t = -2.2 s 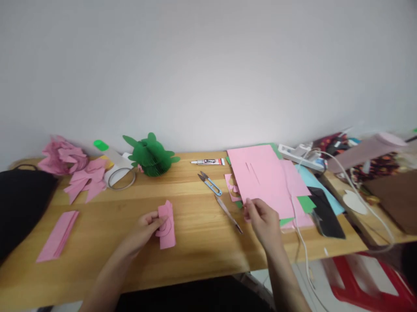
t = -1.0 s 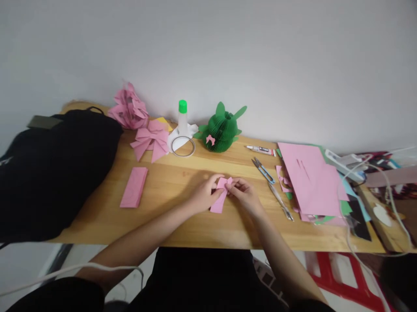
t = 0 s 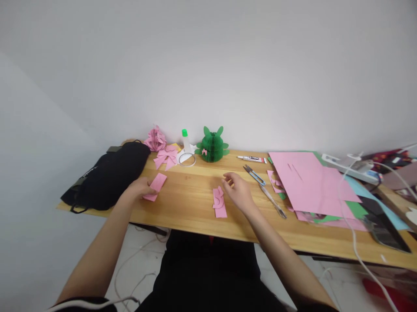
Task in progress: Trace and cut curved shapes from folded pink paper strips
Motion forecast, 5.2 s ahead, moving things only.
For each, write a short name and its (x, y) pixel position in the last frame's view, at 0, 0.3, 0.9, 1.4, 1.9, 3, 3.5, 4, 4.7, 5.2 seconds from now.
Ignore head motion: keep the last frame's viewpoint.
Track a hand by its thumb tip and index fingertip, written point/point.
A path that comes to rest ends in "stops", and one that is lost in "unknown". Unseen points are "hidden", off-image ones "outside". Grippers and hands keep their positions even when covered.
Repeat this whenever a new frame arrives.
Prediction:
stack of folded pink strips: (156, 186) (173, 176) (186, 177) (189, 171) (195, 163) (202, 160) (219, 169) (216, 169) (216, 169) (218, 175)
pink paper lantern ornament: (155, 140) (155, 140) (155, 140) (156, 139) (159, 139) (192, 179) (194, 174) (195, 172) (194, 172) (152, 133)
left hand: (160, 195)/(149, 191) (176, 180)/(173, 179) (184, 183)/(184, 184) (154, 130)/(148, 130) (157, 131)/(153, 132) (187, 178)/(187, 168) (182, 173)/(188, 166) (184, 171)/(189, 162) (184, 171)/(188, 162) (161, 136)/(144, 123)
right hand: (222, 182)/(221, 178) (188, 174)/(188, 175) (188, 177)/(195, 179) (187, 165)/(199, 172) (194, 158)/(199, 164) (202, 153)/(199, 157) (216, 163)/(220, 171) (214, 163)/(218, 172) (215, 163)/(219, 172) (219, 167)/(222, 177)

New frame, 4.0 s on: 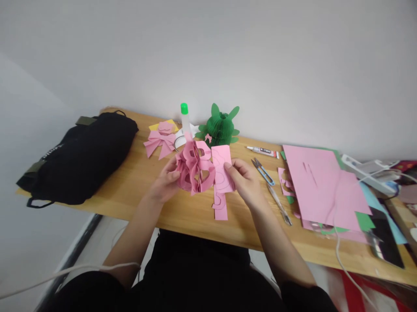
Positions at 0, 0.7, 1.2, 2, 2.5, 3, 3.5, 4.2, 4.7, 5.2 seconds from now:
stack of folded pink strips: (223, 169) (223, 168) (224, 171) (239, 162) (204, 171) (244, 182) (248, 183) (247, 187) (253, 187) (248, 181)
pink paper lantern ornament: (195, 166) (194, 167) (140, 105) (142, 108) stops
left hand: (182, 172)/(188, 153) (181, 172)/(187, 153) (152, 111)/(125, 88) (160, 120)/(136, 104) (196, 167)/(197, 171) (237, 199)/(236, 189) (250, 197)/(248, 179) (249, 202)/(249, 187) (261, 204)/(252, 191) (262, 197)/(249, 185)
right hand: (224, 164)/(227, 175) (226, 164)/(227, 174) (227, 166)/(228, 176) (243, 158)/(240, 167) (207, 169)/(209, 178) (248, 196)/(230, 179) (263, 195)/(233, 178) (233, 196)/(238, 177) (233, 188)/(236, 191) (235, 188)/(236, 180)

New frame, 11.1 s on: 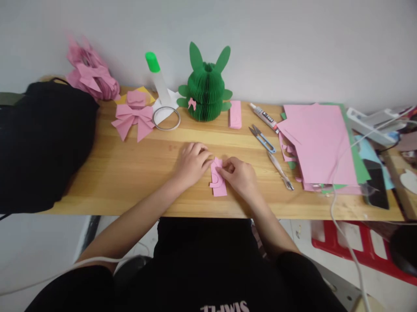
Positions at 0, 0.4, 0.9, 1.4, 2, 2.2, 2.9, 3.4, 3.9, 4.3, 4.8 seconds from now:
folded pink paper strip: (219, 179) (219, 179) (219, 179) (219, 179) (219, 179) (219, 179) (212, 185) (220, 179) (220, 173) (219, 170) (219, 170)
curvy pink paper template: (217, 173) (217, 174) (217, 167) (217, 168) (220, 181) (221, 198) (261, 185) (262, 174) (235, 173) (221, 177) (219, 173)
left hand: (211, 160)/(211, 157) (212, 158)/(213, 152) (215, 155)/(214, 154) (215, 155)/(215, 154) (215, 154)/(215, 155) (215, 156)/(218, 157) (208, 192)/(206, 199) (215, 181)/(214, 154) (216, 180)/(216, 163) (216, 180)/(214, 160) (213, 171)/(214, 159)
right hand: (218, 170)/(223, 169) (217, 195)/(218, 172) (223, 185)/(219, 182) (228, 176)/(224, 165) (219, 205)/(215, 191) (222, 220)/(217, 208) (273, 196)/(273, 192) (264, 191)/(268, 183) (240, 190)/(240, 177) (224, 191)/(217, 178) (225, 192)/(217, 177)

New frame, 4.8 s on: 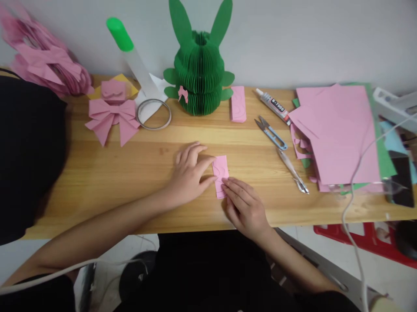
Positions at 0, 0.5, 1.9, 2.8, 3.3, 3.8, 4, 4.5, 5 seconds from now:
right hand: (229, 200)/(219, 185) (231, 196)/(222, 181) (230, 193)/(226, 178) (230, 193)/(225, 176) (228, 193)/(225, 178) (229, 192)/(225, 175) (229, 193)/(225, 175) (223, 199)/(217, 188) (219, 211)/(216, 188)

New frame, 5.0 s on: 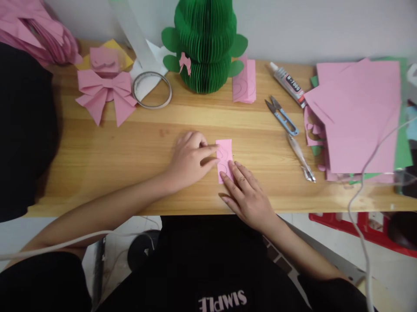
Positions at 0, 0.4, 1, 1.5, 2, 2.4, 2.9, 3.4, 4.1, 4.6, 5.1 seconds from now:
clear pen: (302, 158) (302, 158) (302, 158) (302, 158) (302, 158) (302, 158) (298, 146) (289, 141) (262, 137) (256, 141) (256, 141)
left hand: (218, 157)/(218, 150) (218, 157)/(218, 150) (217, 157)/(218, 149) (217, 157)/(218, 150) (220, 158)/(220, 158) (220, 161)/(223, 158) (211, 164)/(222, 157) (213, 164)/(220, 159) (211, 164)/(222, 159) (214, 163)/(221, 158) (215, 162)/(222, 157)
right hand: (222, 196)/(219, 173) (222, 197)/(218, 174) (222, 197)/(219, 174) (222, 196)/(218, 178) (222, 196)/(218, 178) (221, 196)/(218, 179) (302, 150)/(302, 134) (298, 136)/(287, 127) (236, 124)/(228, 137) (232, 135)/(224, 142) (233, 135)/(224, 143)

